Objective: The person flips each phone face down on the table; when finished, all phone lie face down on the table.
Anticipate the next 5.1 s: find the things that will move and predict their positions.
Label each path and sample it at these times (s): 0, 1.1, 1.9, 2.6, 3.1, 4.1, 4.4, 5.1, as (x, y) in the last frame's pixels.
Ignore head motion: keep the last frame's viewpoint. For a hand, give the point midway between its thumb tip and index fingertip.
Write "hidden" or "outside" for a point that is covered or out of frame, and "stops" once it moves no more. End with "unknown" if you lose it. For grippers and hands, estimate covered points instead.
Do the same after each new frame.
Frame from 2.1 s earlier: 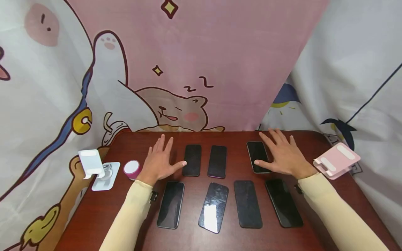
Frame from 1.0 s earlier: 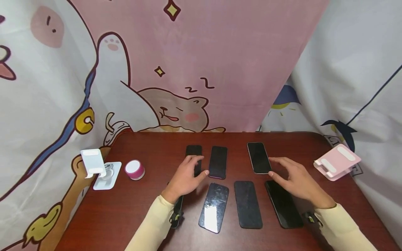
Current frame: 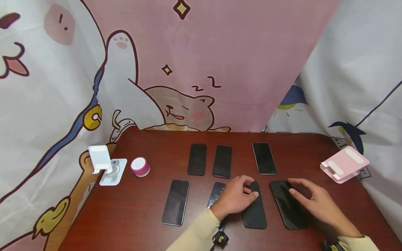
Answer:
left hand: (260, 188) (281, 197) (291, 200) (288, 198) (290, 196) (287, 198) (285, 198) (281, 196)
right hand: (293, 185) (299, 193) (291, 196) (298, 193) (299, 192) (297, 196) stops

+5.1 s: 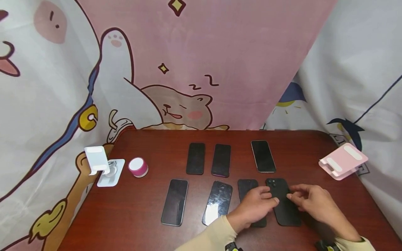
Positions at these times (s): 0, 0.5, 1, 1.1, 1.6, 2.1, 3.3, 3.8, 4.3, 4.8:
black phone: (252, 202) (252, 202) (252, 202) (252, 202) (252, 202) (252, 202) (263, 201) (260, 200) stops
left hand: (280, 194) (255, 188) (244, 192) (245, 193) (247, 193) (247, 193) (259, 199) (255, 195) stops
right hand: (294, 194) (276, 188) (264, 191) (264, 191) (264, 192) (261, 193) (267, 191) (265, 189) (267, 190) (269, 194)

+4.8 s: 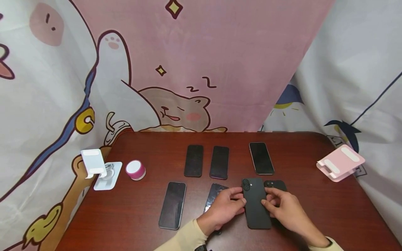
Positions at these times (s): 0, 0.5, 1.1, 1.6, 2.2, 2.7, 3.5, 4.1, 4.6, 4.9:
black phone with smudged screen: (216, 208) (216, 208) (216, 208) (216, 208) (216, 209) (219, 206) (221, 204) (230, 204) stops
left hand: (250, 196) (250, 198) (249, 198) (236, 196) (215, 192) (214, 190) (217, 190) (228, 193) (228, 195) (224, 195)
right hand: (267, 197) (264, 200) (264, 201) (252, 193) (234, 196) (231, 195) (227, 195) (229, 193) (231, 194) (232, 190)

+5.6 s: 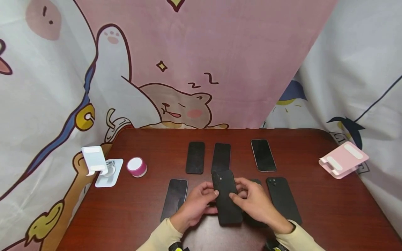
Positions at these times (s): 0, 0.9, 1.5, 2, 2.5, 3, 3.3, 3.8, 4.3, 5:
left hand: (224, 191) (221, 193) (220, 193) (219, 193) (212, 190) (185, 186) (171, 185) (171, 186) (171, 186) (184, 184)
right hand: (234, 189) (238, 194) (237, 193) (239, 194) (231, 189) (208, 186) (193, 188) (188, 191) (187, 193) (188, 189)

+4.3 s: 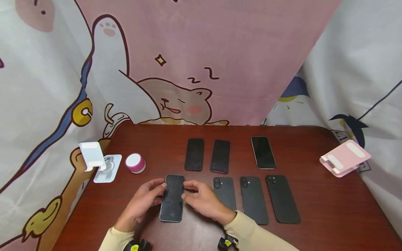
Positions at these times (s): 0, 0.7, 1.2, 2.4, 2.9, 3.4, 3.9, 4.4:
light blue phone: (172, 198) (179, 196) (190, 197) (185, 195) (189, 196) (190, 196) (190, 200) (190, 203)
left hand: (169, 183) (183, 182) (192, 187) (185, 186) (186, 187) (188, 188) stops
right hand: (186, 191) (187, 186) (194, 187) (193, 184) (201, 186) (204, 186) (203, 189) (203, 193)

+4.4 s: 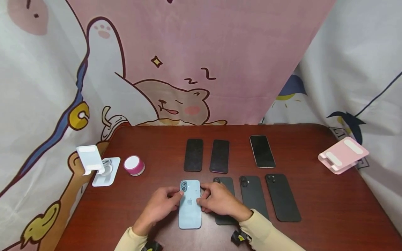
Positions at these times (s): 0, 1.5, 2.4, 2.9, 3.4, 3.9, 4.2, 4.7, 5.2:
black phone: (193, 155) (193, 155) (193, 155) (192, 155) (198, 155) (204, 154) (203, 153) (199, 151) (196, 152)
left hand: (187, 192) (189, 154) (190, 150) (190, 148) (201, 150) (209, 155) (202, 152) (200, 151) (194, 151)
right hand: (202, 194) (202, 156) (203, 152) (200, 152) (201, 149) (210, 150) (209, 149) (204, 147) (205, 150)

